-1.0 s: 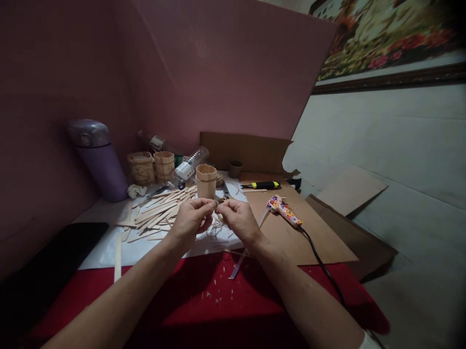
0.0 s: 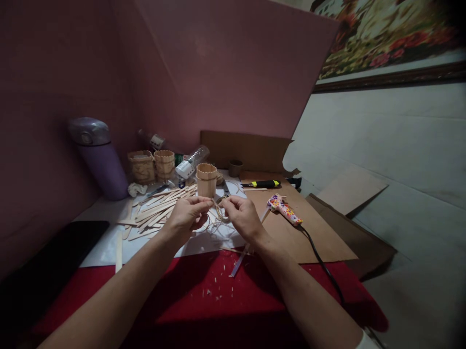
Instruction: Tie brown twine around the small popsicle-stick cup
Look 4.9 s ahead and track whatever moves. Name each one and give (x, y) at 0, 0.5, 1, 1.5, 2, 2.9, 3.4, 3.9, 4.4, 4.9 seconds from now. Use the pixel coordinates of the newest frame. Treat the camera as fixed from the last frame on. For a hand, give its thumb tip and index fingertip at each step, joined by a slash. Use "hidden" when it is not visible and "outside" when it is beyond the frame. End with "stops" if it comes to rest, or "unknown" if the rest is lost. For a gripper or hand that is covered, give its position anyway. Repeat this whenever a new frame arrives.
brown twine strands: (216, 212) (212, 213) (208, 215) (215, 220) (216, 221) (223, 219) (217, 220) stops
left hand: (217, 202)/(211, 205) (211, 207)/(211, 207) (208, 198)/(201, 199) (220, 203)/(214, 206) (219, 207)/(217, 210) (223, 217)/(230, 216) (218, 202)/(217, 201) (222, 208)/(221, 212) (217, 201)/(212, 214) (218, 201)/(215, 212)
right hand: (222, 201)/(221, 212) (215, 204)/(223, 214) (214, 213)/(214, 228) (213, 203)/(208, 208) (214, 206)/(220, 216) (226, 198)/(226, 206) (218, 201)/(222, 208) (215, 203)/(222, 212) (213, 212)/(219, 213) (216, 209)/(223, 213)

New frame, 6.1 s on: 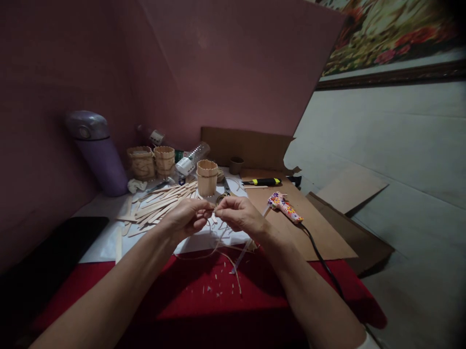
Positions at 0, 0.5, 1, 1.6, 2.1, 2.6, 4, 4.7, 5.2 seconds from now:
left hand: (215, 206)/(206, 214) (220, 205)/(218, 206) (221, 206)/(218, 209) (218, 206)/(213, 211) (213, 199)/(207, 204) (220, 205)/(216, 209) (223, 206)/(222, 203) (219, 206)/(221, 207) (218, 204)/(208, 214)
right hand: (216, 213)/(221, 215) (218, 208)/(224, 210) (217, 208)/(222, 211) (221, 204)/(223, 209) (207, 229)/(212, 238) (215, 204)/(219, 215) (218, 200)/(224, 206) (218, 202)/(223, 210) (220, 213)/(224, 215)

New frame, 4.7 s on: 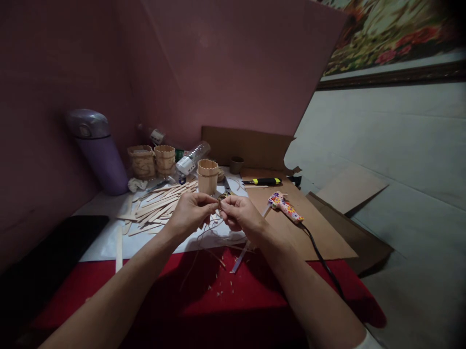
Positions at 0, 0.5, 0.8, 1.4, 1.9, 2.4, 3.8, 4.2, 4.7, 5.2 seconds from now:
left hand: (220, 205)/(221, 206) (218, 203)/(209, 213) (221, 205)/(211, 213) (225, 205)/(215, 213) (225, 209)/(217, 215) (216, 202)/(210, 208) (220, 200)/(213, 208) (220, 204)/(216, 207) (214, 205)/(220, 208) (220, 208)/(218, 211)
right hand: (218, 201)/(224, 209) (220, 213)/(224, 214) (222, 212)/(228, 214) (224, 212)/(229, 214) (223, 209)/(227, 211) (221, 202)/(226, 208) (220, 201)/(212, 204) (217, 207)/(217, 214) (216, 208)/(218, 218) (222, 198)/(225, 207)

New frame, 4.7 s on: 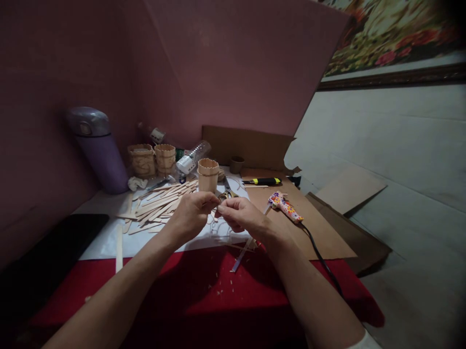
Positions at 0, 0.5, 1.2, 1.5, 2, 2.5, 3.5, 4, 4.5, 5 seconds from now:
brown twine strands: (217, 214) (221, 212) (233, 215) (219, 214) (218, 215) (219, 215) (208, 216) (218, 220) stops
left hand: (214, 205)/(220, 207) (220, 207)/(219, 210) (240, 236)/(221, 248) (219, 200)/(222, 200) (220, 203)/(219, 209) (221, 206)/(217, 210) (213, 196)/(208, 203) (222, 203)/(215, 210) stops
right hand: (217, 207)/(219, 217) (223, 197)/(226, 206) (231, 186)/(233, 198) (219, 199)/(223, 209) (218, 206)/(222, 214) (220, 202)/(223, 210) (208, 229)/(212, 235) (214, 205)/(216, 213) (218, 211)/(223, 216) (221, 205)/(225, 210)

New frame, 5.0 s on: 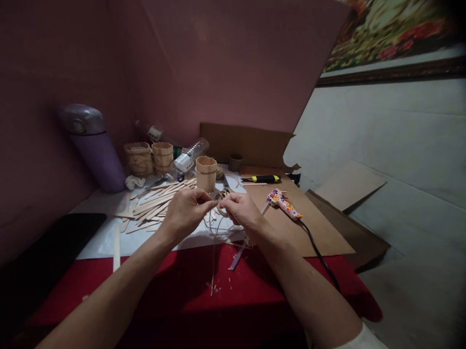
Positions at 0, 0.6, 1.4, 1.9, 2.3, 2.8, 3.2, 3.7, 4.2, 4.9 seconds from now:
brown twine strands: (216, 216) (225, 212) (216, 216) (215, 213) (207, 213) (214, 213) (217, 216) (218, 217) (221, 216) (217, 216)
left hand: (218, 202)/(214, 208) (228, 222)/(225, 229) (220, 207)/(219, 210) (215, 200)/(210, 204) (212, 195)/(205, 197) (219, 197)/(213, 204) (218, 199)/(211, 206) (222, 202)/(215, 209) (226, 202)/(220, 210) (221, 202)/(216, 206)
right hand: (219, 203)/(223, 208) (228, 192)/(231, 198) (216, 202)/(221, 208) (220, 198)/(225, 206) (207, 219)/(211, 232) (213, 199)/(213, 204) (219, 199)/(222, 207) (222, 193)/(222, 201) (221, 191)/(222, 200) (215, 200)/(223, 210)

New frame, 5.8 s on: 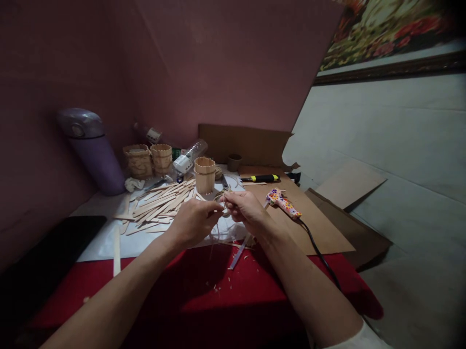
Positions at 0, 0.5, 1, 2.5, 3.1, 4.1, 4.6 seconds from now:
brown twine strands: (221, 209) (213, 191) (209, 197) (218, 210) (216, 211) stops
left hand: (221, 212)/(225, 216) (202, 189)/(205, 182) (184, 183)/(179, 170) (216, 208)/(219, 214) (217, 206)/(215, 214) (216, 195)/(208, 205) (215, 201)/(213, 209)
right hand: (222, 192)/(223, 202) (226, 190)/(235, 199) (225, 193)/(231, 200) (220, 213)/(222, 217) (218, 203)/(221, 208) (219, 191)/(214, 198) (212, 206)/(217, 214)

